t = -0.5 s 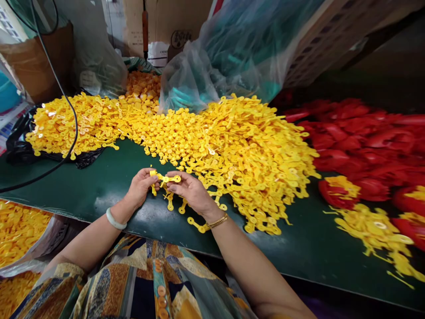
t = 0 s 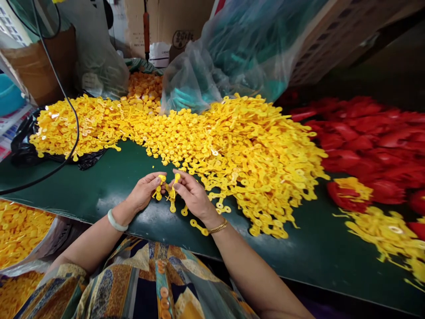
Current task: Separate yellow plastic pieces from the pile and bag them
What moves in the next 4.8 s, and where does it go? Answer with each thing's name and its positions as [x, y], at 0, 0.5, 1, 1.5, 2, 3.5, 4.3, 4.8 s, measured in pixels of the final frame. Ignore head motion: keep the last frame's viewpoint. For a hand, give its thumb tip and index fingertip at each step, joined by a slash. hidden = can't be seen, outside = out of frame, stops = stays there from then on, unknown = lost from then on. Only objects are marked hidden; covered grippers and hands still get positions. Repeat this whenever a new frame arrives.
flat yellow plastic link: [175, 185] [171, 189] [170, 189] [171, 189] [168, 191] [169, 193] hidden hidden
right hand: [176, 183]/[172, 171] [170, 183]/[166, 175] [170, 183]/[166, 175] [170, 184]/[166, 175] [169, 185]/[164, 176] [168, 185]/[164, 179] [186, 185]/[181, 183] [167, 190]/[168, 189]

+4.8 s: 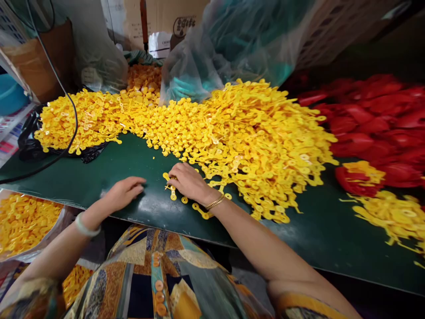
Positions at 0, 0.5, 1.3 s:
flat yellow plastic link: [169, 179] [171, 176] [186, 168]
left hand: [142, 188]/[146, 184] [168, 175]/[167, 172] [170, 159]/[170, 155]
right hand: [168, 180]/[169, 179] [178, 171]/[174, 166] [187, 162]/[183, 158]

